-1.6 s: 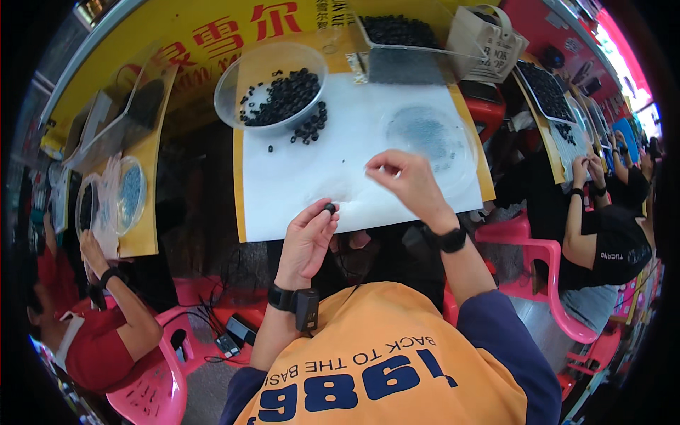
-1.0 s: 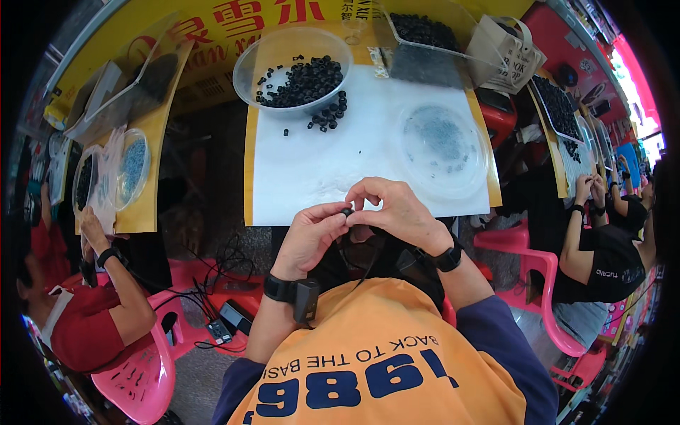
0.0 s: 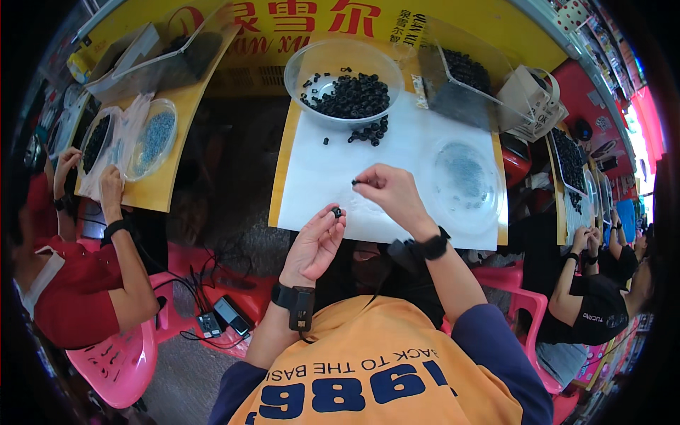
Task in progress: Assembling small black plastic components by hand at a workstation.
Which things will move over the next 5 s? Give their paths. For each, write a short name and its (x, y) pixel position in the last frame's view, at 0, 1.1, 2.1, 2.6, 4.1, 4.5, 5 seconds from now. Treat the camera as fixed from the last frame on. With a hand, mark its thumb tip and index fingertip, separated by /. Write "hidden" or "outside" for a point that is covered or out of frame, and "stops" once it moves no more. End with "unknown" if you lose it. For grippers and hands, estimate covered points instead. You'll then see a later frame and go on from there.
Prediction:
small black plastic housing: (337, 211) (347, 214) (345, 231) hidden hidden (354, 212) hidden
small black plastic insert: (354, 183) (354, 217) hidden hidden hidden hidden hidden
left hand: (328, 214)/(334, 204) (340, 217)/(343, 204) (340, 224)/(351, 223) (337, 195)/(339, 188) (335, 198)/(333, 191) (346, 204)/(347, 220) (346, 212)/(359, 214)
right hand: (359, 183)/(360, 178) (360, 220)/(359, 214) (357, 240)/(349, 221) (341, 200)/(341, 189) (315, 169)/(305, 168) (356, 218)/(352, 206) (472, 82)/(461, 78)

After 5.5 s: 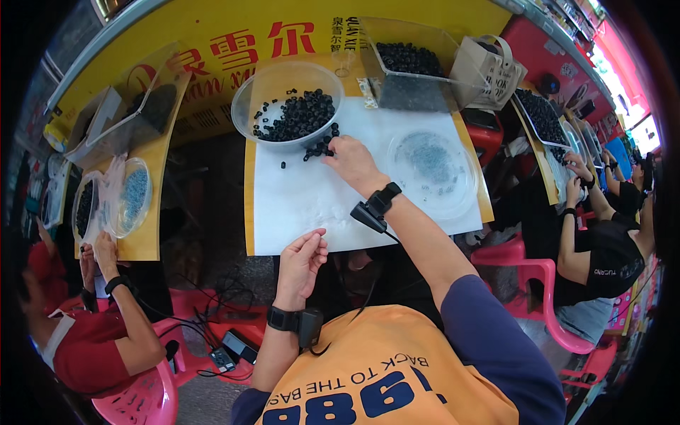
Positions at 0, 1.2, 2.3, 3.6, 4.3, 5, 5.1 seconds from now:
small black plastic housing: (328, 153) (343, 233) (328, 224) (314, 222) (321, 225) stops
left hand: (314, 234)/(322, 229) (337, 235)/(340, 223) (321, 229)/(323, 218) (308, 227)/(310, 216) (312, 229)/(316, 217) stops
right hand: (326, 157)/(331, 150) (411, 176)/(411, 172) (343, 215)/(334, 201) (337, 217)/(328, 210) (335, 222)/(325, 212) stops

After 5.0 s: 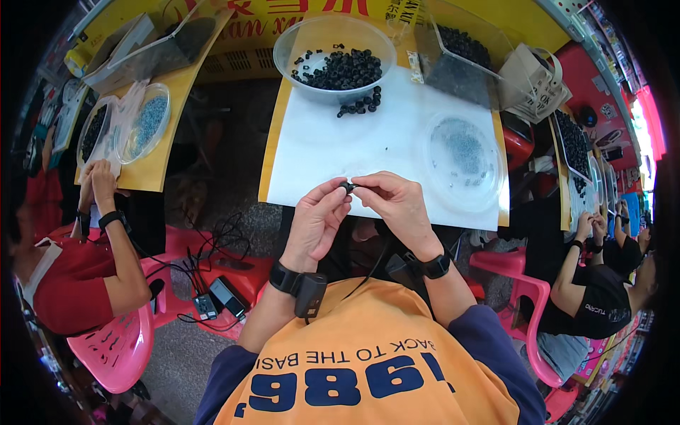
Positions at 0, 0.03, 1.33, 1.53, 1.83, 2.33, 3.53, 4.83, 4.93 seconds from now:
small black plastic housing: (345, 186) (346, 186) (339, 177) (341, 174) (349, 187) (417, 112) hidden hidden hidden
small black plastic housing: hidden hidden hidden hidden hidden hidden (352, 172) (345, 188) (344, 188)
left hand: (337, 189)/(341, 178) (337, 189)/(341, 177) (332, 176)/(341, 180) (332, 172)/(341, 179) (338, 182)/(348, 192) (336, 175)/(353, 178) (347, 173)/(348, 162) (340, 183)/(344, 177) (339, 183)/(343, 177)
right hand: (360, 190)/(354, 178) (360, 190)/(354, 178) (343, 187)/(338, 170) (344, 185)/(336, 168) (349, 197)/(340, 180) (421, 125)/(418, 104) (363, 175)/(360, 166) (431, 160)/(429, 157) (430, 159)/(429, 158)

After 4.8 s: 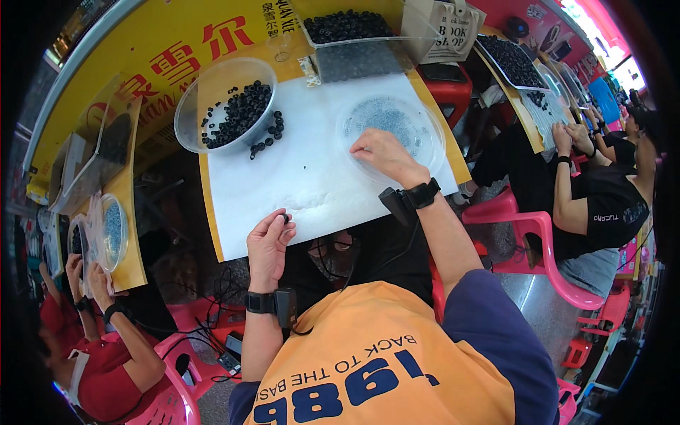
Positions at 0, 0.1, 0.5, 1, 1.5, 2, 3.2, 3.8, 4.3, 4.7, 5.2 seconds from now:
small black plastic housing: (286, 218) (284, 218) (286, 218) (301, 202) (293, 203) (275, 205) (277, 214) (276, 217) (275, 217) (283, 232) (290, 235)
left hand: (278, 216)/(282, 208) (277, 216)/(281, 209) (278, 216)/(282, 208) (292, 206)/(296, 193) (286, 209)/(287, 196) (270, 211)/(273, 201) (268, 219)/(271, 206) (266, 221)/(270, 208) (268, 221)/(272, 208) (275, 231)/(280, 220) (279, 233)/(289, 235)
right hand: (357, 153)/(356, 150) (356, 153)/(356, 151) (368, 138)/(369, 138) (330, 168)/(329, 168) (299, 199)/(295, 194) (275, 173)/(268, 168) (284, 215)/(277, 206) (282, 217)/(277, 210) (283, 220)/(279, 213) (289, 239)/(272, 220) (294, 243)/(279, 229)

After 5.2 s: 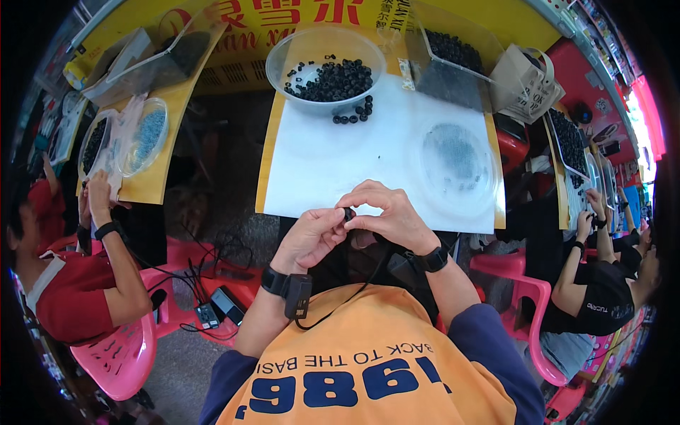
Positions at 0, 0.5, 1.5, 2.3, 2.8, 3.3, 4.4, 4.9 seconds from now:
small black plastic housing: (348, 214) (349, 163) hidden (347, 154) (354, 198) hidden hidden hidden
handful of black plastic parts: hidden hidden hidden hidden hidden hidden (334, 69) (341, 94)
left hand: (337, 207)/(345, 214) (348, 168)/(351, 172) (348, 177)/(350, 165) (344, 158)/(348, 167) (343, 194)/(352, 206) (307, 107)/(315, 104) (335, 59)/(329, 68) (344, 69)/(349, 80)
right hand: (351, 223)/(343, 204) (354, 173)/(354, 158) (318, 155)/(310, 158) (343, 145)/(335, 141) (359, 199)/(355, 186) (417, 141)/(404, 127) (424, 229)/(418, 217) (402, 206)/(389, 199)

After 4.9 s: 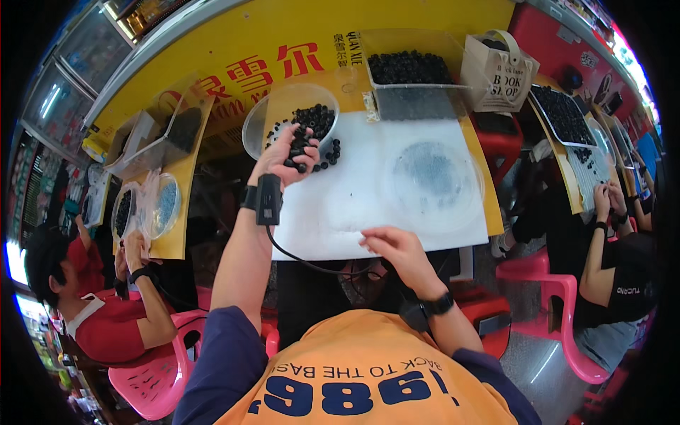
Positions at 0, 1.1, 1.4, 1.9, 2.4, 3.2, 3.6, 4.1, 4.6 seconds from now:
handful of black plastic parts: (299, 149) (344, 175) stops
small black plastic housing: hidden hidden hidden (333, 201) (341, 198) (341, 221) stops
left hand: (298, 125)/(304, 134) (322, 165)/(330, 152) (311, 177)/(312, 160) (335, 207)/(334, 196) (341, 203)/(343, 193) (337, 224)/(340, 214) (336, 225)/(341, 214) unknown
right hand: (370, 236)/(361, 232) (386, 169)/(370, 153) (373, 177)/(367, 166) (386, 226)/(378, 217) (417, 217)/(412, 211) (410, 191)/(408, 187) (408, 183)/(409, 181) (411, 177)/(416, 181) (426, 186)/(427, 183)

